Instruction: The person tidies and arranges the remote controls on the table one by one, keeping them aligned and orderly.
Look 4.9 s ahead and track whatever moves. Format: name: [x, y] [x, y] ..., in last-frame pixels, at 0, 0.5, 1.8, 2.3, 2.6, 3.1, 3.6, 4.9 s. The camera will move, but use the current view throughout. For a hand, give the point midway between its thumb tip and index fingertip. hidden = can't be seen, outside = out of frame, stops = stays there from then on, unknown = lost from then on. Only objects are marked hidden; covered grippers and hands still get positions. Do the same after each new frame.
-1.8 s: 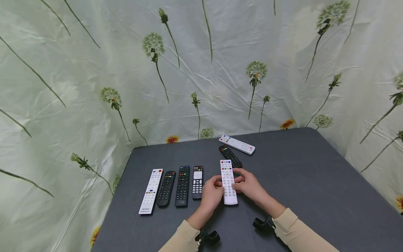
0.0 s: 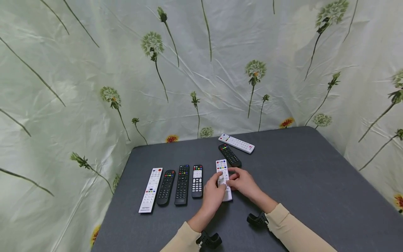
white remote control: [224, 180] [223, 180] [221, 180] [221, 180] [221, 180] [220, 180] [218, 180] [215, 179]
left hand: [222, 180] [221, 179] [221, 180] [220, 180] [220, 179] [218, 178] [217, 178] [223, 168]
right hand: [226, 178] [226, 178] [224, 178] [224, 178] [224, 178] [222, 179] [221, 178] [226, 169]

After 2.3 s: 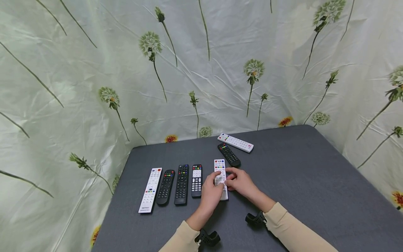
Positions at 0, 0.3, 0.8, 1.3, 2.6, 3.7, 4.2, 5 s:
left hand: [220, 179] [219, 178] [218, 178] [216, 177] [222, 167] [232, 161] [230, 163] [230, 167]
right hand: [223, 177] [223, 178] [222, 178] [220, 178] [225, 168] [236, 160] [237, 163] [237, 166]

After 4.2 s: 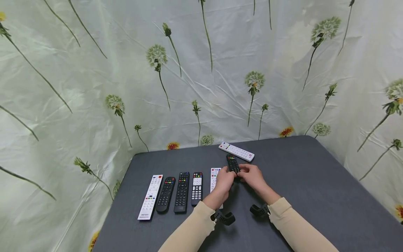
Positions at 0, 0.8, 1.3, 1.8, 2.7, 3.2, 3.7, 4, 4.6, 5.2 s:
black remote control: [233, 167] [234, 169] [233, 174] [234, 183] [236, 187] stops
left hand: [230, 171] [230, 174] [226, 174] [227, 182] [233, 184] stops
right hand: [238, 171] [237, 173] [236, 179] [237, 184] [238, 189] stops

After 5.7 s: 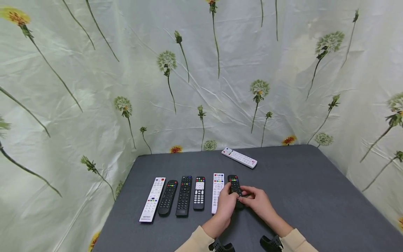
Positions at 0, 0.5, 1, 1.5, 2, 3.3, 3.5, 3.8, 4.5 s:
left hand: [234, 190] [234, 188] [233, 189] [232, 183] [236, 169] [240, 160] [243, 161] stops
right hand: [239, 194] [239, 193] [239, 194] [241, 190] [248, 168] [246, 154] [245, 158] [246, 161] [247, 163]

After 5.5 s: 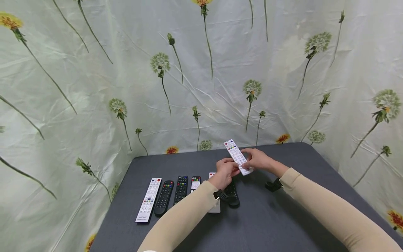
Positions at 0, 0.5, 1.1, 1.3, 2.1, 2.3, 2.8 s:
white remote control: [239, 157] [240, 166] [244, 176] [245, 179] [248, 185] stops
left hand: [236, 163] [236, 169] [241, 178] [245, 181] [246, 186] stops
right hand: [240, 159] [243, 167] [246, 178] [247, 181] [250, 189] stops

